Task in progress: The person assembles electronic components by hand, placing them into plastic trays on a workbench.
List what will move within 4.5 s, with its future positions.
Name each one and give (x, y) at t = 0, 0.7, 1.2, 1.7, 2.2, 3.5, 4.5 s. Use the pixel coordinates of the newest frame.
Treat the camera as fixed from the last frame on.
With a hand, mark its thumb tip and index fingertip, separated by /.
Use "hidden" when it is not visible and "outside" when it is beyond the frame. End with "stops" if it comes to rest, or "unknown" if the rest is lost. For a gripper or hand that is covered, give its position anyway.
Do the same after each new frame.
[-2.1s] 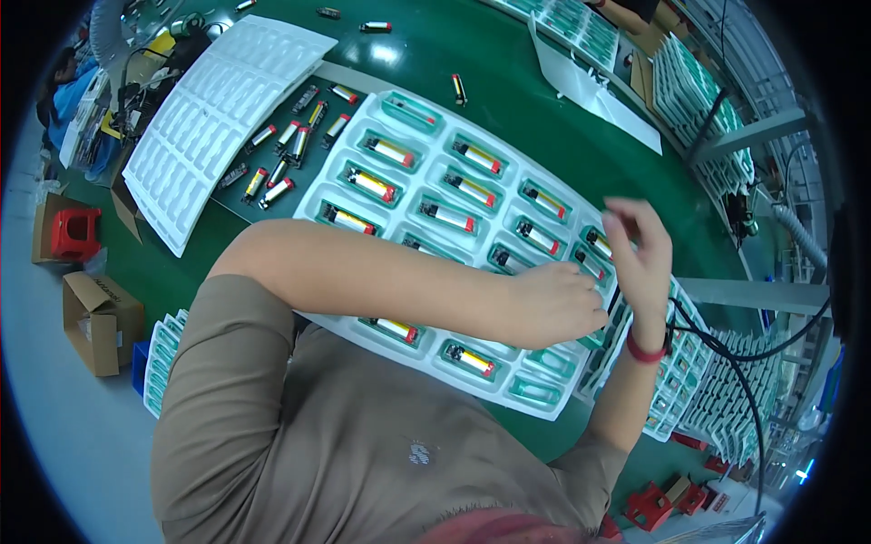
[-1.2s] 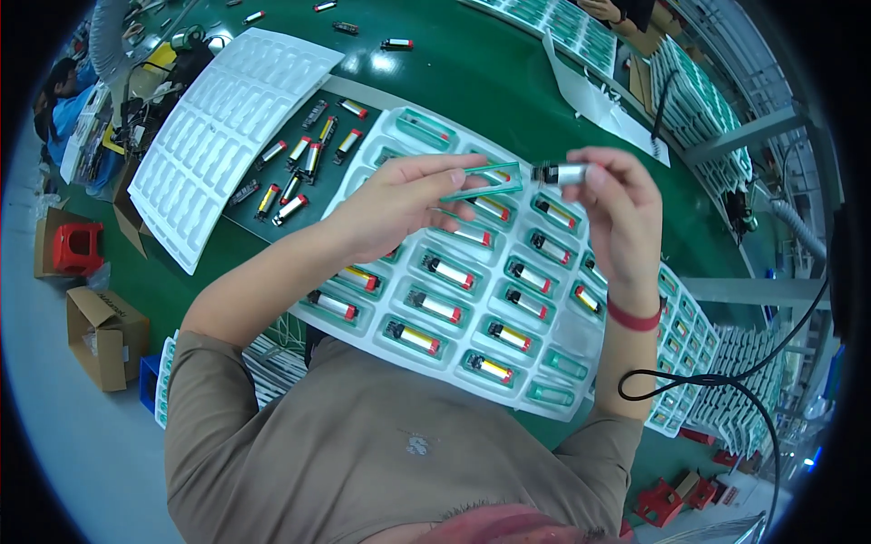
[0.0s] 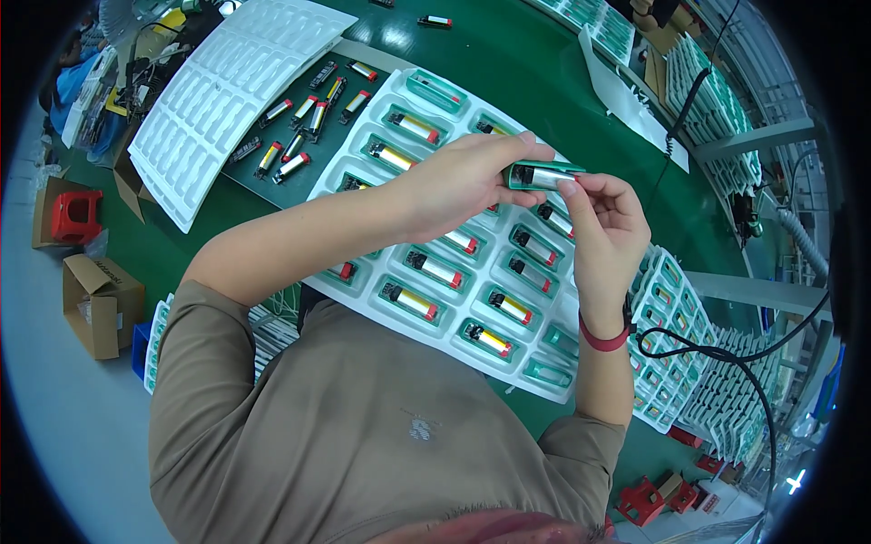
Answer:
green plastic shell: (544, 175) (551, 175) (560, 217) (597, 323) hidden hidden hidden
green plastic shell: (562, 341) (562, 341) (562, 341) (536, 284) (493, 204) (474, 145) (552, 198)
red-capped battery module: (434, 20) (434, 20) (434, 20) (434, 20) (482, 39) (468, 135) hidden
left hand: (528, 131)/(549, 158) (534, 185)/(560, 158) (537, 222)/(570, 205) (551, 347)/(561, 339) (477, 198)/(516, 175) (461, 128)/(491, 124) (494, 204)/(533, 177)
right hand: (565, 187)/(577, 177) (571, 208)/(581, 169) (586, 245)/(600, 217) (597, 323)/(600, 311) (502, 52)/(498, 37) (503, 157)/(494, 118) (557, 216)/(575, 194)

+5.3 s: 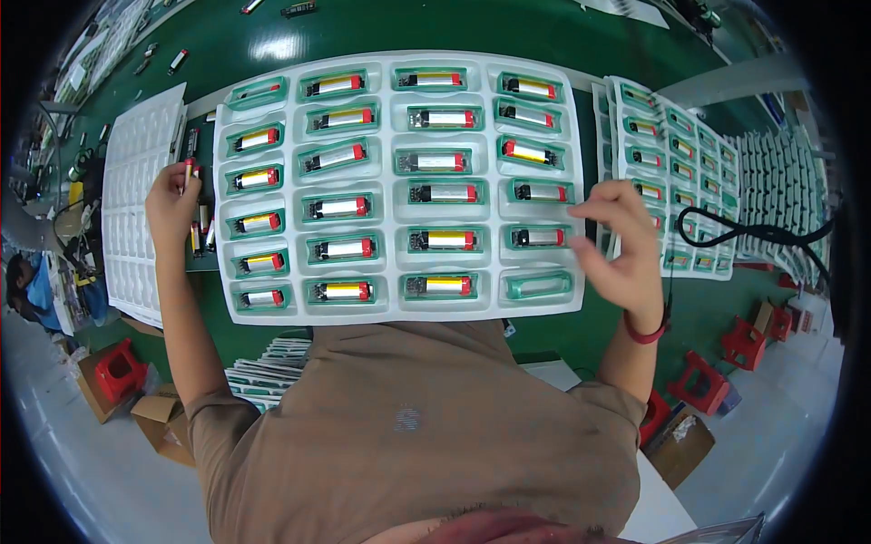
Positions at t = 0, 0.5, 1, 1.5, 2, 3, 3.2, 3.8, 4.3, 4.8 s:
white plastic tray: (389, 190) (389, 190) (389, 190) (389, 190) (389, 190) (389, 190) (389, 190) (406, 172) (391, 169) (402, 136)
green plastic shell: (539, 192) (539, 192) (539, 192) (539, 192) (539, 192) (539, 192) (539, 192) (539, 192) (534, 194) (592, 182)
green plastic shell: (536, 238) (536, 238) (536, 238) (536, 238) (536, 238) (536, 238) (536, 238) (536, 238) (532, 236) (588, 236)
green plastic shell: (536, 286) (536, 286) (524, 259) (397, 145) (418, 142) (467, 197) (488, 186) (532, 281) (527, 278) (575, 282)
red-capped battery module: (540, 192) (540, 192) (540, 192) (540, 192) (540, 192) (540, 192) (540, 192) (540, 192) (535, 195) (594, 184)
red-capped battery module: (538, 238) (538, 238) (538, 238) (538, 238) (538, 238) (538, 238) (538, 238) (538, 238) (534, 236) (590, 237)
red-capped battery module: (188, 174) (523, 239) (607, 160) (419, 144) (428, 140) hidden hidden (534, 281) (528, 279) (577, 282)
left hand: (195, 179)/(187, 171) (523, 264)/(533, 243) (505, 270)/(512, 263) (352, 111)/(406, 102) (342, 91)/(420, 120) (388, 220)/(430, 183) (408, 229)/(452, 188) (198, 205)/(217, 176) (211, 202)/(214, 153) (182, 176)/(193, 102)
right hand: (579, 235)/(578, 214) (558, 247)/(559, 230) (635, 183)/(639, 154) (435, 142)/(433, 116) (425, 136)/(425, 117) (476, 212)/(461, 184) (501, 219)/(497, 192) (572, 261)/(575, 236) (569, 169)/(572, 144) (632, 152)/(628, 130)

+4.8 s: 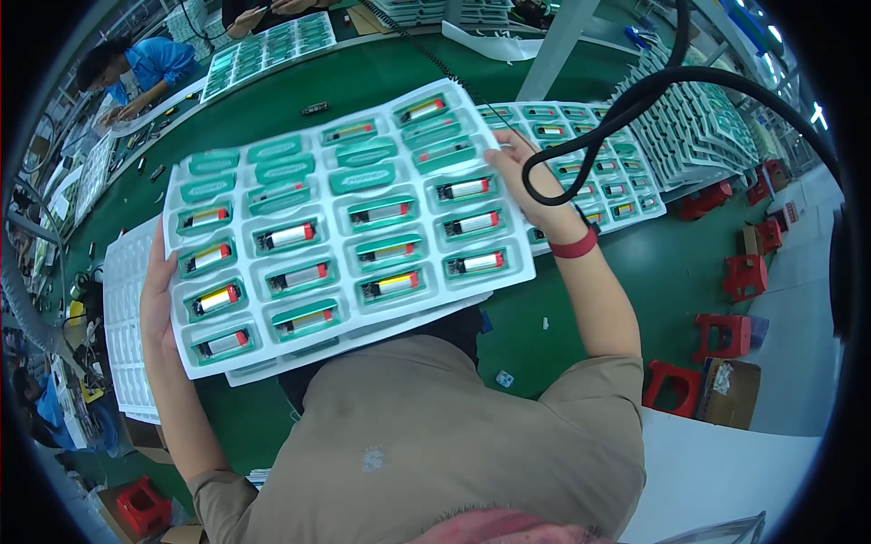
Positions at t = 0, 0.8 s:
white plastic tray: (333, 224) (590, 162)
green plastic shell: (461, 189) (657, 163)
green plastic shell: (470, 224) (665, 184)
green plastic shell: (476, 262) (669, 207)
red-capped battery module: (463, 189) (657, 163)
red-capped battery module: (471, 224) (665, 184)
red-capped battery module: (478, 262) (669, 208)
left hand: (180, 252)/(181, 210) (507, 140)/(489, 109)
right hand: (488, 154)/(483, 141) (663, 138)/(658, 129)

